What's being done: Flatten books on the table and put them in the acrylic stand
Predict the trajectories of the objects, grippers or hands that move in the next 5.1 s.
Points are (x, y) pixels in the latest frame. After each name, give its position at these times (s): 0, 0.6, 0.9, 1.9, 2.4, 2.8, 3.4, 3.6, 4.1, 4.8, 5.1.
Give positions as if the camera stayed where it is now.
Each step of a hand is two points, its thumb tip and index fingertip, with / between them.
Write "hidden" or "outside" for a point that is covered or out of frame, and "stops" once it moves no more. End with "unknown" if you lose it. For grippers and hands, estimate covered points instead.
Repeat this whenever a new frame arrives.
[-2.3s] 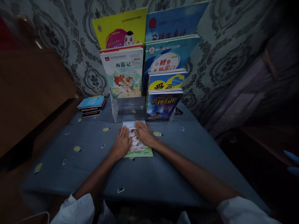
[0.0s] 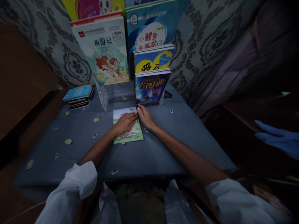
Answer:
green book with boy on cover: (127, 124) (127, 124) (127, 125) (126, 125) (126, 126) (127, 125) (125, 114) (126, 119) (128, 131) stops
left hand: (134, 121)/(140, 116) (134, 138)/(143, 134) (115, 118)/(118, 112) (113, 147)/(119, 140) (114, 135)/(117, 130) (117, 120)/(116, 117) (112, 115)/(115, 108) (114, 124)/(118, 118) (119, 138)/(124, 130) stops
right hand: (137, 108)/(136, 104) (135, 113)/(133, 110) (134, 117)/(131, 112) (113, 149)/(108, 134) (136, 137)/(133, 127) (135, 129)/(131, 122) (138, 117)/(135, 114) (140, 117)/(135, 116) (124, 127)/(117, 126) (130, 131)/(127, 121) (143, 166)/(132, 141)

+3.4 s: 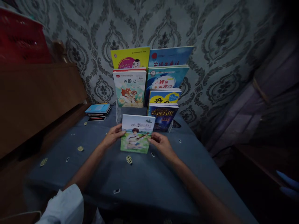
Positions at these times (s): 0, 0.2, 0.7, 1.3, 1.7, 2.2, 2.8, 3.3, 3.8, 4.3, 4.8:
green book with boy on cover: (137, 133) (137, 138) (136, 151) (136, 151) (136, 151) (137, 138) (134, 125) (130, 100) (129, 101) stops
left hand: (127, 132)/(129, 127) (126, 140)/(130, 136) (126, 155)/(132, 149) (125, 155)/(131, 149) (126, 153)/(132, 147) (125, 139)/(129, 135) (123, 126)/(126, 121) (118, 96)/(122, 92) (119, 99)/(121, 95) (117, 98)/(118, 99) (116, 98)/(118, 100)
right hand: (147, 138)/(145, 136) (149, 139)/(145, 137) (133, 145)/(126, 143) (137, 151)/(136, 141) (147, 192)/(139, 161) (148, 144)/(144, 137) (142, 127)/(143, 120) (139, 98)/(140, 91) (137, 98)/(137, 93) (136, 107)/(139, 97) (138, 109)/(139, 100)

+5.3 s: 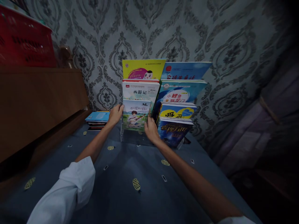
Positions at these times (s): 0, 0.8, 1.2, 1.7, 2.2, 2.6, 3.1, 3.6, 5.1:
blue book with girl on cover: (99, 116) (99, 116) (99, 116) (99, 116) (99, 116) (99, 116) (99, 116) (100, 116) (102, 147)
left hand: (123, 105)/(122, 111) (123, 105)/(124, 112) (122, 108)/(123, 114) (122, 109)/(123, 115) (123, 114)/(123, 118) (113, 121)/(114, 119) (105, 121)/(106, 116) (106, 120)/(110, 117) (102, 162)/(112, 153)
right hand: (146, 123)/(145, 113) (146, 122)/(147, 112) (146, 125)/(146, 115) (145, 127)/(146, 117) (145, 130)/(146, 118) (140, 144)/(139, 132) (134, 158)/(132, 149) (135, 158)/(131, 149) (131, 158)/(125, 153)

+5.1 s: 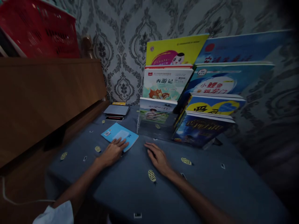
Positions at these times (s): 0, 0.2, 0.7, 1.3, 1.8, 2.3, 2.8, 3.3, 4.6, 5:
blue book with girl on cover: (120, 136) (124, 147) (150, 174) (156, 174) (165, 177) (166, 177) (169, 178) (170, 178) (169, 174) (169, 164)
left hand: (119, 149)/(129, 143) (121, 163)/(134, 158) (135, 194)/(151, 205) (130, 176)/(149, 180) (144, 168)/(153, 160) (161, 159)/(164, 150) (174, 164)/(179, 157) (176, 175)/(183, 171) (179, 211)/(187, 199) (177, 193)/(186, 185)
right hand: (148, 150)/(142, 145) (145, 155)/(138, 149) (126, 163)/(120, 154) (156, 154)/(153, 144) (174, 164)/(170, 152) (177, 164)/(171, 152) (182, 163)/(178, 147) (182, 163)/(177, 148) (176, 167)/(169, 157) (179, 166)/(170, 157)

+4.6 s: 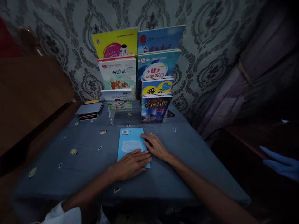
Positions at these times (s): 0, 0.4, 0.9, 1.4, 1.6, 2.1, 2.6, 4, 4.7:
blue book with girl on cover: (133, 147) (132, 140) (132, 139) (132, 139) (131, 139) (131, 139) (131, 139) (132, 147) (131, 147)
left hand: (147, 170)/(152, 160) (145, 159)/(151, 151) (138, 147)/(141, 139) (121, 131)/(121, 126) (121, 132)/(121, 126) (121, 132)/(121, 126) (121, 135)/(124, 130) (122, 165)/(128, 154) (123, 162)/(133, 154)
right hand: (144, 141)/(139, 136) (145, 139)/(139, 136) (143, 140)/(138, 135) (136, 134)/(133, 129) (136, 132)/(133, 127) (139, 153)/(134, 144) (140, 156)/(135, 148) (143, 171)/(136, 160) (144, 172)/(136, 158)

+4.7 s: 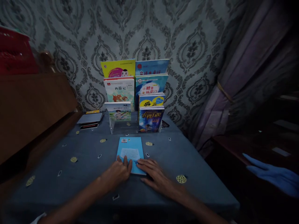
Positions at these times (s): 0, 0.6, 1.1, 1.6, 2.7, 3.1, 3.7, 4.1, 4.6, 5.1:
blue book with girl on cover: (130, 154) (131, 148) (129, 136) (128, 148) (130, 153) stops
left hand: (123, 170)/(132, 161) (120, 156)/(129, 147) (119, 140)/(119, 139) (118, 144)/(116, 136) (122, 144)/(125, 139) (127, 143)/(131, 138) (128, 143)/(131, 138) (127, 144)/(127, 138) (128, 143)/(134, 137) (132, 144)/(139, 140)
right hand: (142, 179)/(135, 165) (141, 149)/(136, 145) (139, 140)/(137, 141) (137, 145)/(137, 148) (140, 150)/(136, 146) (140, 149)/(137, 147) (132, 142)/(128, 137) (137, 141)/(133, 138) (141, 138)/(136, 132) (140, 137)/(135, 133)

